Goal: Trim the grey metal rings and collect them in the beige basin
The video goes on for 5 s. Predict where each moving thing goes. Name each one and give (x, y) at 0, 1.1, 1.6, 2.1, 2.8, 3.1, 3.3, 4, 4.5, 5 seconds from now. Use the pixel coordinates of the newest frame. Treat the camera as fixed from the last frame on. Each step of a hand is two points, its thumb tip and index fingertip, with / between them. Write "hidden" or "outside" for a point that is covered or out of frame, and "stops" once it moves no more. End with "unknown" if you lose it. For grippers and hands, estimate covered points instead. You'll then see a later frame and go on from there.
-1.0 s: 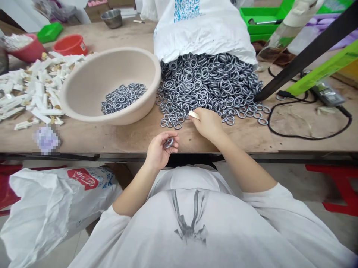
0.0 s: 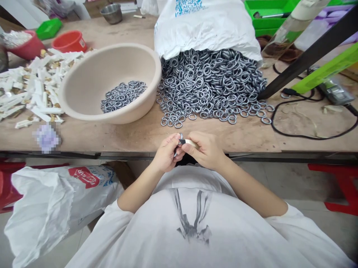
small trimming knife with cream handle: (189, 142) (189, 132) (185, 143) (178, 125) (182, 141) (185, 130) (182, 121) (186, 120) (187, 129) (180, 140)
handful of grey metal rings: (178, 147) (179, 144) (176, 151) (163, 145) (173, 147) (179, 157) (168, 149) (171, 149) (177, 144) (173, 149)
left hand: (183, 133)/(178, 145) (181, 130)/(181, 139) (179, 135)/(177, 150) (168, 135)/(170, 136) (176, 132)/(174, 144) (183, 143)/(179, 157) (174, 137)/(174, 147) (178, 138)/(176, 147) (176, 132)/(177, 139) (177, 133)/(174, 143)
right hand: (181, 145)/(192, 149) (182, 129)/(184, 137) (179, 147)/(194, 153) (178, 127)/(180, 125) (179, 143)/(190, 150) (181, 129)/(193, 140) (176, 125)/(180, 123) (177, 124)/(181, 127) (179, 129)/(182, 139) (177, 143)/(185, 147)

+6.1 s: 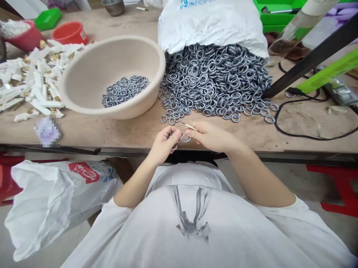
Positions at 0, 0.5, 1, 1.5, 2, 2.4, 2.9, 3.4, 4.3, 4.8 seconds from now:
small trimming knife with cream handle: (190, 127) (188, 136) (184, 126) (189, 118) (190, 130) (188, 139) (188, 125) (165, 117) (186, 125) (184, 135)
handful of grey metal rings: (173, 141) (176, 146) (179, 157) (161, 140) (175, 150) (176, 149) (178, 155) (115, 84) hidden hidden
left hand: (181, 130)/(179, 137) (183, 132)/(178, 141) (183, 145)/(178, 155) (161, 128)/(166, 134) (184, 133)/(181, 145) (180, 133)/(178, 146) (178, 140)/(178, 155) (127, 76)/(122, 81) (182, 128)/(181, 142) (181, 126)/(177, 144)
right hand: (185, 131)/(190, 139) (186, 134)/(188, 142) (180, 125)/(187, 135) (177, 118)/(182, 128) (180, 133)/(184, 134) (184, 140)/(195, 147) (186, 123)/(194, 136) (164, 119)/(166, 121) (182, 123)/(182, 129) (181, 139)/(187, 146)

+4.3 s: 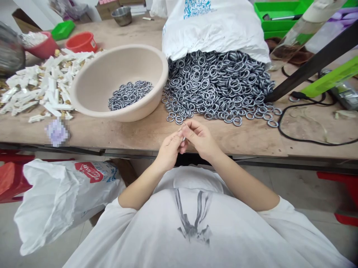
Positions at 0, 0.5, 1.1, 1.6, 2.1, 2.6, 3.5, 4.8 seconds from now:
small trimming knife with cream handle: (187, 128) (185, 138) (174, 134) (165, 135) (170, 138) (172, 121) (184, 131) (176, 112)
handful of grey metal rings: (183, 137) (181, 135) (168, 136) (159, 136) (166, 136) (166, 142) (176, 136) (156, 142)
left hand: (183, 130)/(182, 144) (182, 129)/(178, 146) (172, 134)/(168, 148) (160, 128)/(159, 144) (166, 130)/(164, 148) (168, 138)/(170, 147) (178, 127)/(178, 140) (161, 130)/(163, 134)
right hand: (183, 126)/(183, 131) (181, 141)/(188, 148) (163, 142)/(168, 137) (159, 137)/(169, 141) (165, 141)/(175, 148) (168, 125)/(172, 122) (176, 131)/(173, 130) (171, 115)/(172, 121)

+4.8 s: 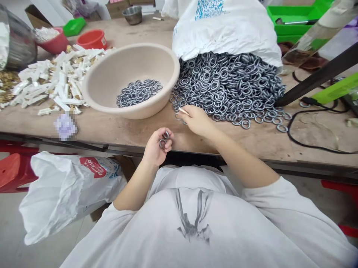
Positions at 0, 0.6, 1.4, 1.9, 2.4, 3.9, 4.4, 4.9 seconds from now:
small trimming knife with cream handle: (184, 112) (193, 130) (191, 123) (196, 115) (199, 124) (195, 135) stops
handful of grey metal rings: (164, 140) (183, 142) (183, 146) (173, 137) (184, 139) (183, 140) stops
left hand: (169, 128)/(171, 133) (188, 129)/(186, 141) (186, 136)/(183, 150) (178, 125)/(177, 129) (187, 127)/(184, 138) (185, 128)/(185, 135) (188, 130)/(186, 140) (189, 130)/(184, 143)
right hand: (179, 114)/(179, 120) (183, 133)/(183, 131) (187, 124)/(193, 129) (188, 117)/(192, 121) (190, 126)/(192, 132) (183, 136)/(186, 131) (184, 138)/(182, 129) (188, 133)/(191, 139)

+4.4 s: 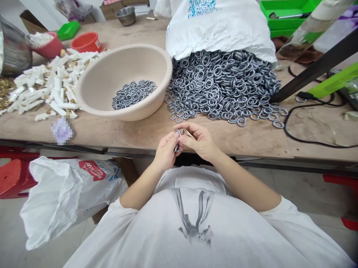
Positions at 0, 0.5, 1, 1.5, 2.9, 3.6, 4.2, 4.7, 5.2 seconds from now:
small trimming knife with cream handle: (189, 134) (188, 133) (186, 121) (183, 119) (182, 137) (169, 117) (188, 131) (184, 140) (185, 116)
handful of grey metal rings: (177, 143) (177, 144) (175, 149) (164, 140) (176, 146) (158, 143) (178, 143) (176, 150) (167, 145)
left hand: (181, 132)/(181, 141) (182, 131)/(179, 144) (178, 136)/(174, 150) (167, 126)/(168, 130) (180, 131)/(177, 140) (161, 130)/(163, 132) (182, 130)/(181, 140) (182, 135)/(177, 145) (173, 134)/(174, 135)
right hand: (178, 140)/(176, 130) (182, 134)/(185, 140) (180, 121)/(187, 130) (181, 122)/(183, 120) (179, 139)/(186, 148) (169, 120)/(172, 115) (178, 129)/(182, 131) (182, 143)/(192, 151) (180, 119)/(184, 116)

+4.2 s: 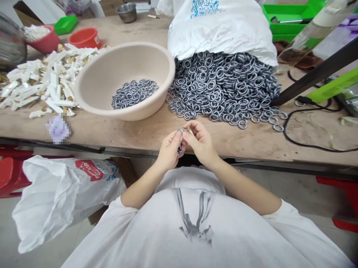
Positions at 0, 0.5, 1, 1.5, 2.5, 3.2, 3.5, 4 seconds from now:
small trimming knife with cream handle: (191, 132) (187, 142) (186, 117) (192, 124) (192, 121) (189, 126) (192, 129) (184, 140)
handful of grey metal rings: (180, 144) (178, 151) (169, 146) (173, 142) (188, 161) (170, 139) (175, 140) (174, 146)
left hand: (185, 131)/(183, 141) (185, 137)/(179, 147) (176, 135)/(176, 136) (176, 126)/(175, 133) (192, 146)/(186, 156) (179, 129)/(174, 134) (184, 131)/(180, 136) (182, 137)/(177, 139)
right hand: (181, 130)/(184, 132) (185, 145)/(194, 152) (181, 120)/(185, 116) (182, 120)/(185, 129) (189, 123)/(197, 133) (181, 122)/(184, 131) (183, 128)/(184, 134) (180, 144)/(189, 148)

